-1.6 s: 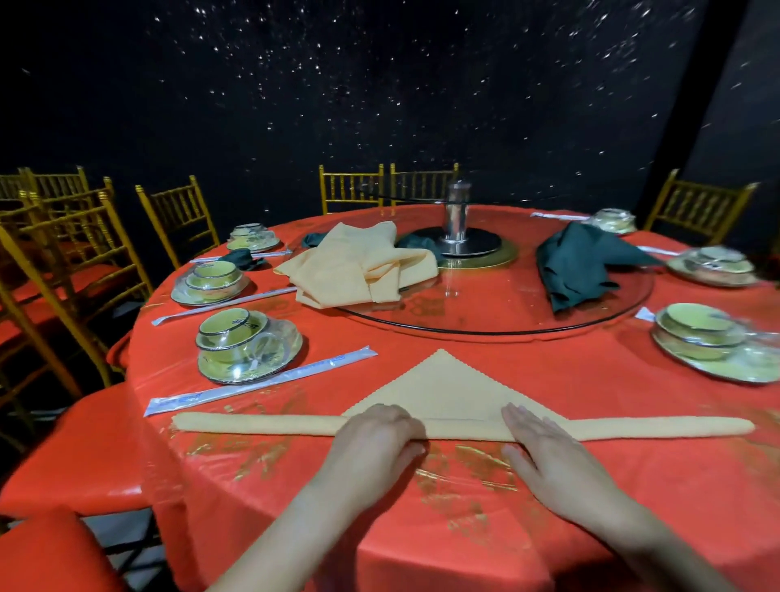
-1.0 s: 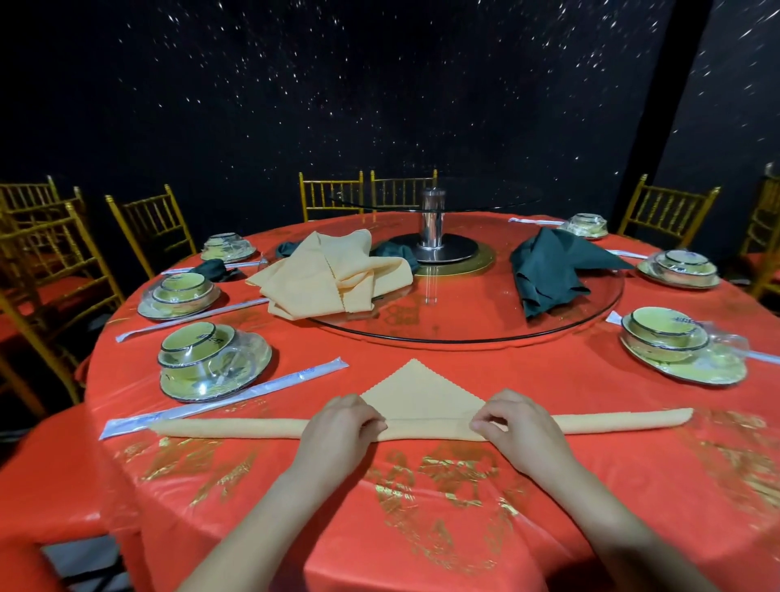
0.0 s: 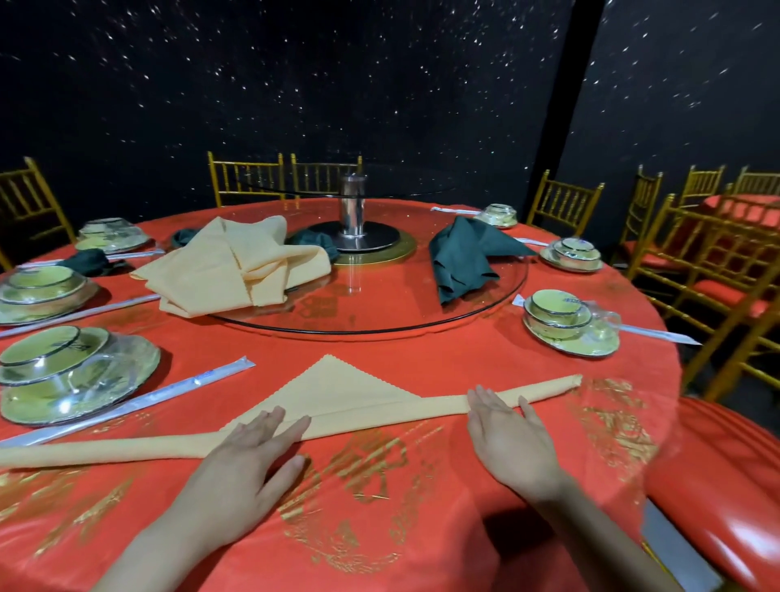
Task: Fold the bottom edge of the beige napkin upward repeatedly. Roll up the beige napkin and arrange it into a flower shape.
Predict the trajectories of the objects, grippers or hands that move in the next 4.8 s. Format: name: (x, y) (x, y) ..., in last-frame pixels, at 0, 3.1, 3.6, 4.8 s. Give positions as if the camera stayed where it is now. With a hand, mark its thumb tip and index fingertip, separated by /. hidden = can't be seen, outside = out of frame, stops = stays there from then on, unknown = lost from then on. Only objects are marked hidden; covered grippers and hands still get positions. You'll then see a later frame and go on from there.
beige cloth napkin: (335, 411) (204, 442) (226, 444) (248, 442)
left hand: (290, 468)/(310, 408) (300, 493)/(310, 456) (486, 500)/(471, 471) (496, 453)/(474, 445)
right hand: (472, 406)/(467, 380) (340, 475)/(323, 435) (497, 476)/(480, 429) (483, 449)/(478, 441)

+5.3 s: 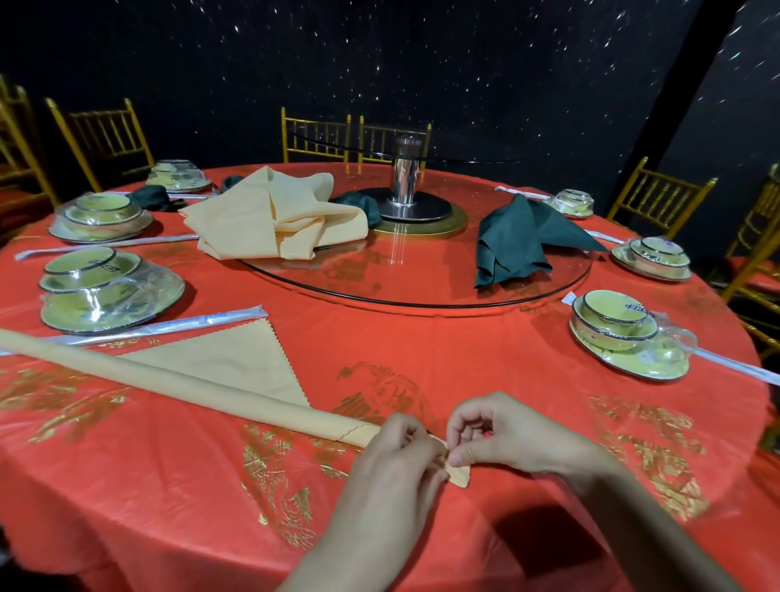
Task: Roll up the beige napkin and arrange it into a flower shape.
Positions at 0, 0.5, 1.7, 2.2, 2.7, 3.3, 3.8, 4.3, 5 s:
beige cloth napkin: (219, 387) (218, 386) (222, 390) (225, 391) (235, 396) (229, 396) (231, 404) (232, 401) (242, 415)
left hand: (450, 479)/(454, 465) (449, 477)/(451, 470) (444, 482)/(425, 462) (413, 474)/(408, 474) (416, 488)/(397, 460) (419, 509)/(384, 488) (385, 488)/(363, 468) (374, 494)/(355, 468) (372, 503)/(349, 473)
right hand: (445, 462)/(449, 453) (453, 466)/(442, 457) (426, 461)/(414, 443) (419, 476)/(398, 454) (396, 462)/(399, 452) (403, 478)/(382, 463) (355, 458)/(358, 453) (371, 462)/(359, 448) (366, 477)/(350, 457)

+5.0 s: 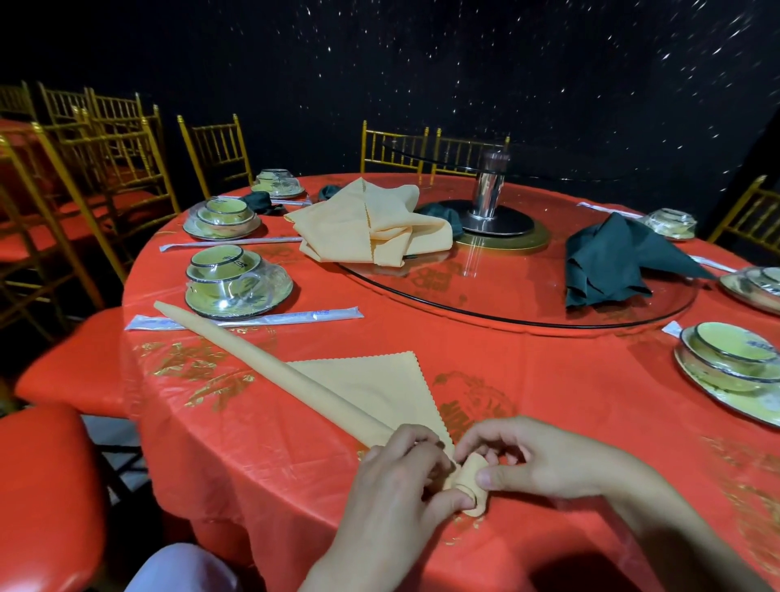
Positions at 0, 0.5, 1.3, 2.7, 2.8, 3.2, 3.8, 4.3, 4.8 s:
beige cloth napkin: (360, 405) (354, 405) (352, 413) (338, 412) (337, 411) (324, 405) (314, 410) (354, 431) (340, 430)
left hand: (482, 505)/(454, 474) (478, 531)/(437, 478) (446, 530)/(407, 465) (368, 456)/(346, 464) (359, 446)/(337, 462) (350, 458)/(327, 431) (341, 451)/(315, 406) (367, 485)/(348, 457) (357, 472)/(329, 407)
right hand: (472, 481)/(455, 459) (425, 470)/(421, 458) (413, 452)/(413, 461) (390, 460)/(366, 425) (390, 458)/(358, 417) (361, 441)/(336, 408) (320, 402)/(302, 395) (377, 441)/(360, 424) (361, 435)/(342, 415)

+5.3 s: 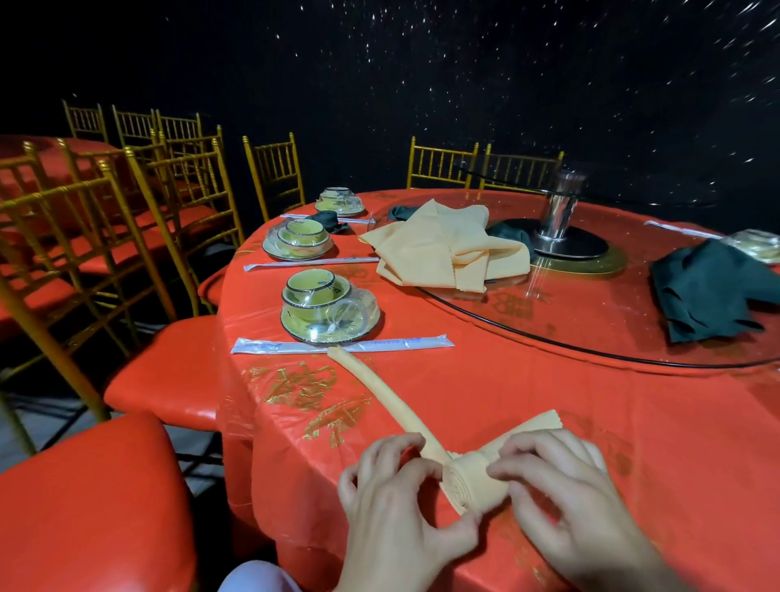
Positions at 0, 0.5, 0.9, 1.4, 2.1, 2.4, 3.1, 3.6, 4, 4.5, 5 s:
beige cloth napkin: (475, 476) (459, 474) (447, 447) (419, 423) (392, 385) (376, 370) (354, 349) (371, 366) (420, 395) (433, 395) (433, 390)
left hand: (484, 524)/(451, 485) (489, 525)/(450, 457) (459, 483)/(434, 425) (441, 460)/(406, 398) (407, 419)/(376, 371) (376, 392)/(361, 362) (358, 364)/(340, 332) (373, 387)/(367, 343) (412, 418)/(408, 373) (433, 426)/(430, 364) (414, 403)/(430, 361)
right hand: (511, 487)/(490, 465) (473, 471)/(459, 449) (473, 450)/(458, 432) (444, 418)/(412, 400) (415, 390)/(390, 361) (405, 383)/(384, 362) (380, 367)/(357, 337) (383, 388)/(366, 341) (422, 421)/(411, 367) (431, 405)/(414, 370) (430, 405)/(414, 367)

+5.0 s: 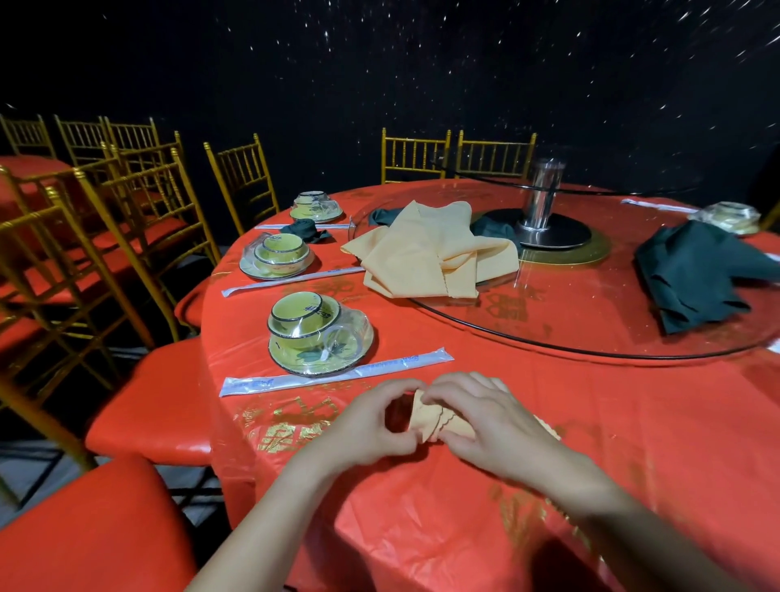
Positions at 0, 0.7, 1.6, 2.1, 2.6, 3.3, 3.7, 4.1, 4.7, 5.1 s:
beige cloth napkin: (441, 421) (457, 440) (474, 449) (462, 444) (462, 446) (473, 455) (482, 444) (452, 407) (446, 391) (453, 395)
left hand: (423, 436)/(434, 388) (439, 443)/(424, 404) (441, 408)/(440, 413) (439, 403)/(438, 403) (439, 400)/(437, 395) (447, 422)/(445, 407) (447, 438)/(436, 399) (421, 412)/(434, 412) (426, 429)/(422, 391) (443, 354)/(434, 343)
right hand: (440, 438)/(419, 399) (435, 421)/(428, 404) (439, 413)/(441, 399) (453, 407)/(455, 411) (446, 405)/(449, 406) (448, 411)/(445, 412) (480, 407)/(446, 401) (454, 453)/(444, 412) (445, 397)/(459, 391) (459, 356)/(476, 364)

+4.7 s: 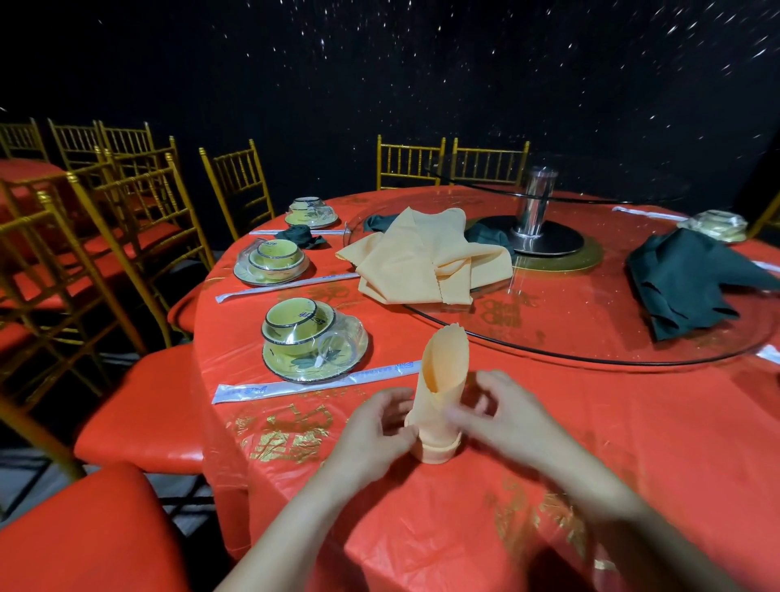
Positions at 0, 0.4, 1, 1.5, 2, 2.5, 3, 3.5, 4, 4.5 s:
beige cloth napkin: (440, 398) (447, 402) (460, 409) (469, 394) (460, 382) (483, 441) (507, 462) (504, 473) (500, 475) (524, 491)
left hand: (420, 436)/(416, 398) (437, 361)/(428, 350) (420, 388)/(420, 360) (433, 391)/(453, 377) (439, 387)/(446, 363) (421, 388)/(422, 393) (481, 429)/(501, 415) (461, 454)/(455, 416) (475, 453)/(462, 408) (535, 481)/(525, 446)
right hand: (439, 404)/(453, 398) (453, 363)/(470, 371) (483, 375)/(483, 380) (487, 393)/(460, 379) (473, 397)/(456, 377) (520, 430)/(496, 414) (523, 442)/(510, 433) (554, 457)/(538, 431) (528, 485)/(511, 458) (520, 445)/(515, 430)

